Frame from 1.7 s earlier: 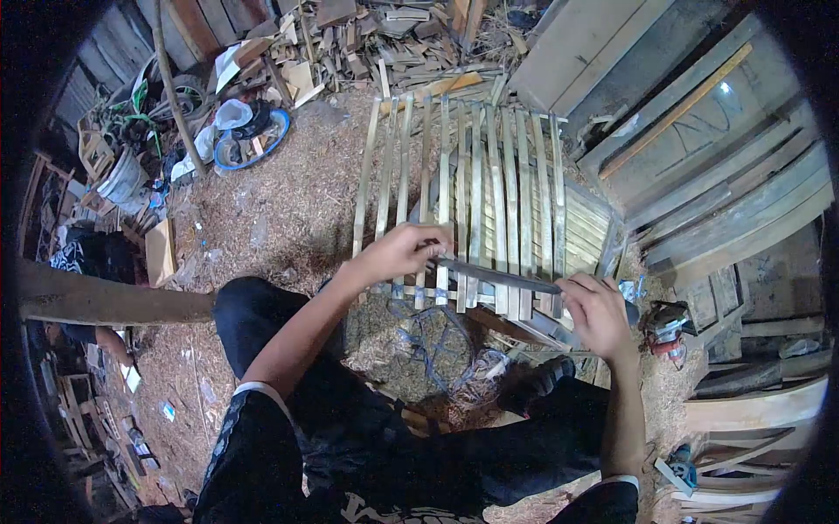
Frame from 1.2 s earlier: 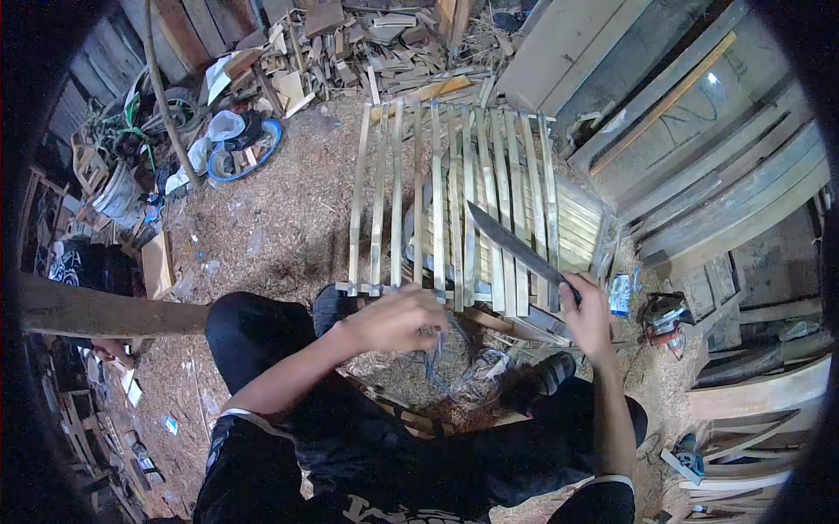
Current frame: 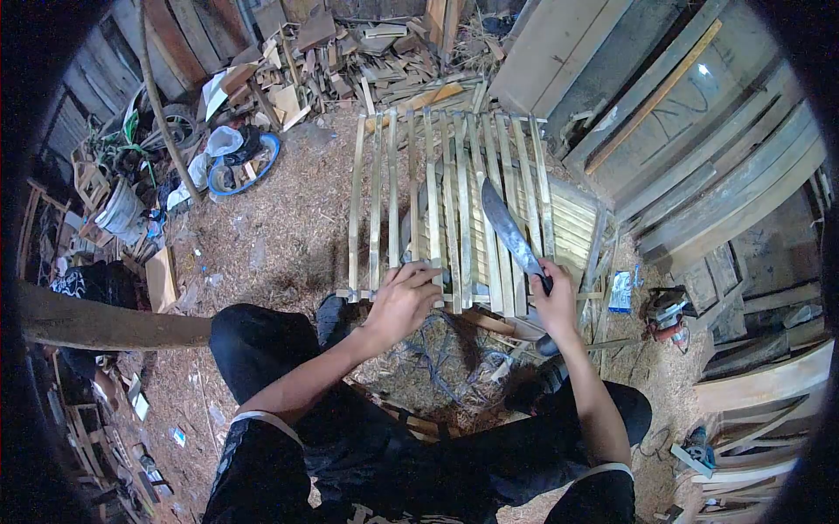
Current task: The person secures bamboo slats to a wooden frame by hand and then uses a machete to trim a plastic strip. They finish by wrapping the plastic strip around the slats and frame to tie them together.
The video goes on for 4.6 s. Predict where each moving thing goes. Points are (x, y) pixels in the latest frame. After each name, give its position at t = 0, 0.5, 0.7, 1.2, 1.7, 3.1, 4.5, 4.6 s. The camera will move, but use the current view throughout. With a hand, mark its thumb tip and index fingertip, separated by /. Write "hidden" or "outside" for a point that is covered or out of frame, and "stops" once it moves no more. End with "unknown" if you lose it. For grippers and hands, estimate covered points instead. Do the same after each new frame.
machete with black handle: (523, 253) (518, 253) (517, 254) (546, 249) stops
left hand: (432, 300)/(436, 294) (443, 302)/(439, 290) (460, 309)/(461, 285) (464, 312)/(459, 275) (437, 311)/(454, 277) (445, 311)/(453, 288) (454, 314)/(454, 293) (452, 310)/(453, 291)
right hand: (535, 277)/(539, 260) (532, 294)/(545, 250) (524, 293)/(541, 249) (544, 281)/(563, 240) (471, 310)/(467, 289) (464, 318)/(470, 293) (464, 305)/(472, 295) (465, 299)/(473, 292)

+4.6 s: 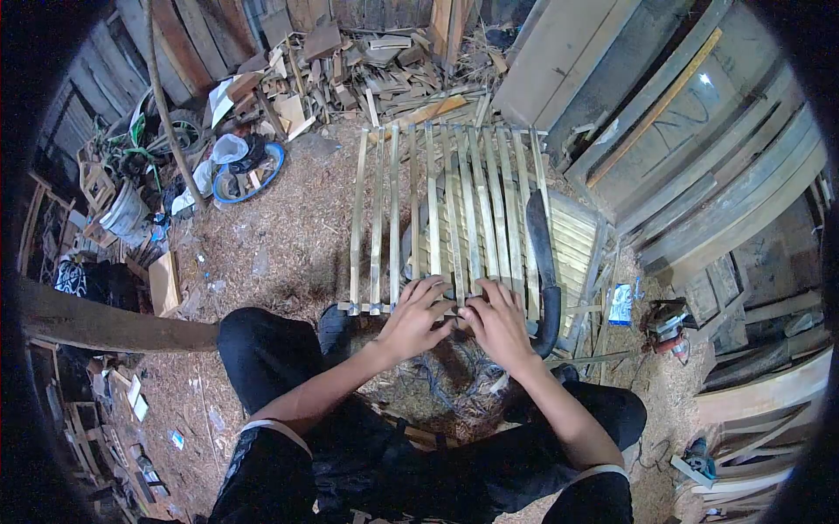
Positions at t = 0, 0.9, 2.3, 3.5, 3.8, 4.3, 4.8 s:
left hand: (451, 323)/(451, 305) (444, 320)/(447, 304) (451, 325)/(452, 309) (446, 324)/(451, 307) (428, 322)/(447, 301) (413, 320)/(432, 301) (412, 323)/(424, 311)
right hand: (463, 313)/(472, 306) (453, 310)/(467, 300) (460, 325)/(468, 307) (461, 325)/(470, 308) (459, 324)/(466, 303) (467, 326)/(453, 309) (462, 325)/(452, 312)

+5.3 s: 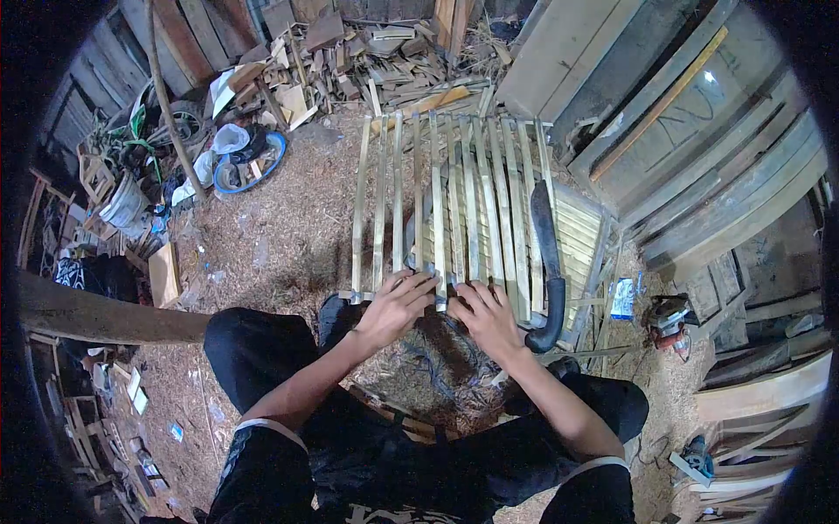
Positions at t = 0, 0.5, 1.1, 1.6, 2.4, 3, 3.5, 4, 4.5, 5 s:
machete with black handle: (551, 258) (551, 258) (551, 258) (551, 258) (551, 258) (551, 258) (551, 258) (567, 263) (591, 258) (587, 258)
left hand: (417, 311)/(429, 299) (415, 313)/(427, 303) (417, 313)/(430, 301) (448, 317)/(455, 290) (453, 315)/(457, 293) (465, 319)/(471, 297) (479, 321)/(483, 301) (504, 321)/(511, 301) stops
right hand: (465, 316)/(455, 302) (465, 316)/(455, 300) (465, 315)/(454, 299) (462, 318)/(460, 299) (472, 315)/(471, 297) (491, 316)/(498, 284) (522, 327)/(540, 288) (566, 314)/(572, 291) (581, 302)/(588, 284) (560, 305)/(573, 302)

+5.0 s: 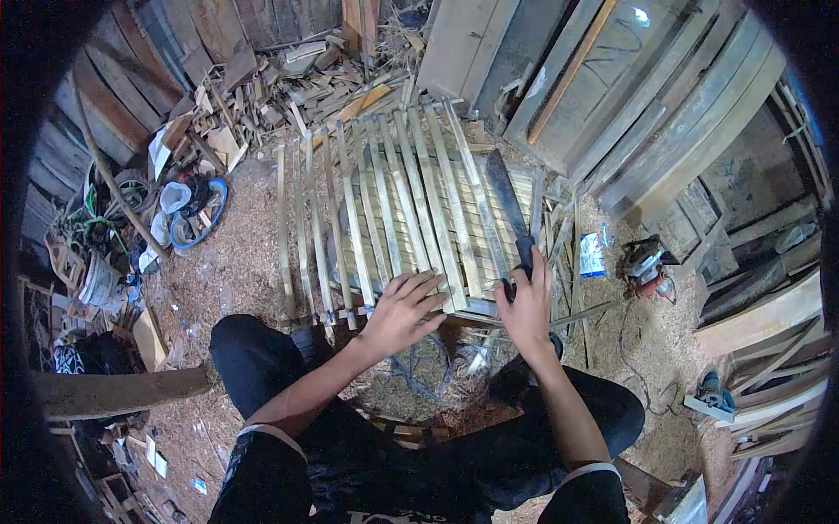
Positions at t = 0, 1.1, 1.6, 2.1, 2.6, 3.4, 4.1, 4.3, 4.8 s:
left hand: (442, 318)/(444, 296) (446, 317)/(453, 294) (434, 315)/(442, 290) (443, 317)/(451, 289) (447, 315)/(456, 290) (442, 318)/(457, 290) (396, 319)/(402, 290) stops
right hand: (498, 285)/(514, 278) (507, 304)/(505, 268) (500, 298)/(498, 277) (484, 300)/(475, 278) (468, 304)/(473, 283) (472, 306)/(480, 280) (452, 312)/(460, 287) (442, 315)/(447, 295) (441, 317)/(447, 296)

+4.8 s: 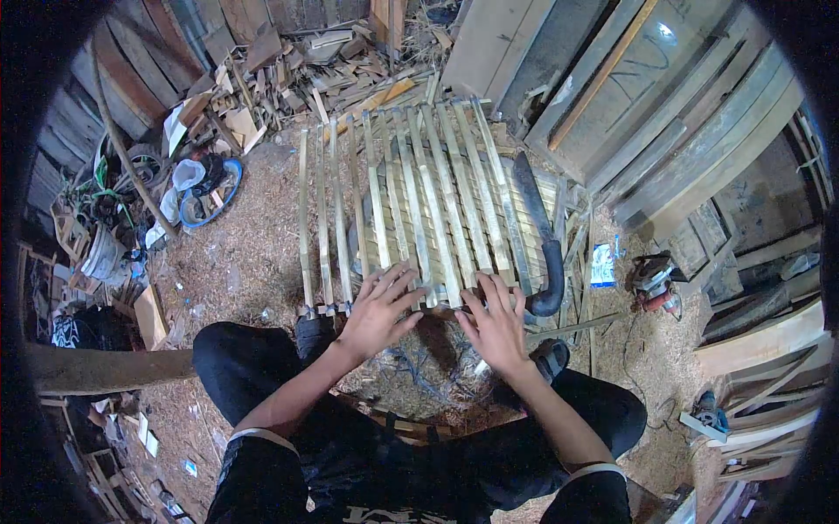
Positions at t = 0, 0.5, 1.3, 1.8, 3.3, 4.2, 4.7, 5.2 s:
left hand: (416, 316)/(423, 288) (414, 316)/(425, 291) (416, 317)/(430, 288) (419, 315)/(430, 289) (401, 318)/(403, 286) (495, 374)/(514, 360) (489, 366)/(508, 351) (511, 363)/(529, 343)
right hand: (461, 315)/(468, 295) (455, 312)/(462, 292) (455, 308)/(453, 284) (442, 309)/(447, 288) (432, 309)/(430, 288) (550, 357)/(561, 343) (496, 372)/(510, 362) (530, 360)/(531, 356)

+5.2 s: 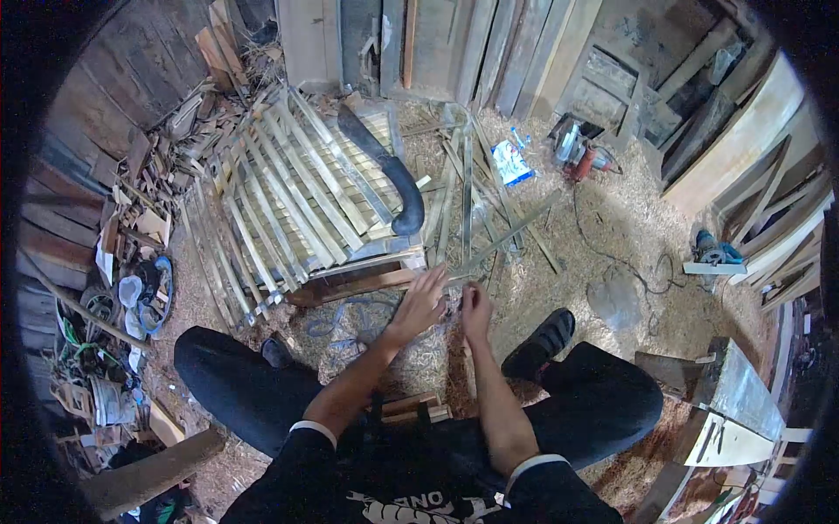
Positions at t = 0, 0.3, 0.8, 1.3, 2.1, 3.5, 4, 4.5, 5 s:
translucent bluish plastic strip: (461, 299) (452, 251) (462, 240) (300, 204) (313, 247) (292, 261) (303, 266) (332, 259) (294, 254)
left hand: (442, 299)/(448, 271) (469, 303)/(458, 263) (394, 270)/(399, 249) (270, 245)/(271, 229) (296, 269)/(297, 249) (292, 270)/(293, 255) (296, 276)/(298, 259) (281, 279)/(279, 251) (309, 272)/(293, 237)
right hand: (466, 287)/(467, 283) (466, 239)/(467, 231) (525, 194)/(522, 177) (365, 176)/(364, 173) (356, 220)/(347, 214) (329, 246)/(327, 236) (308, 227)/(305, 207) (369, 200)/(372, 200) (321, 232)/(323, 230)

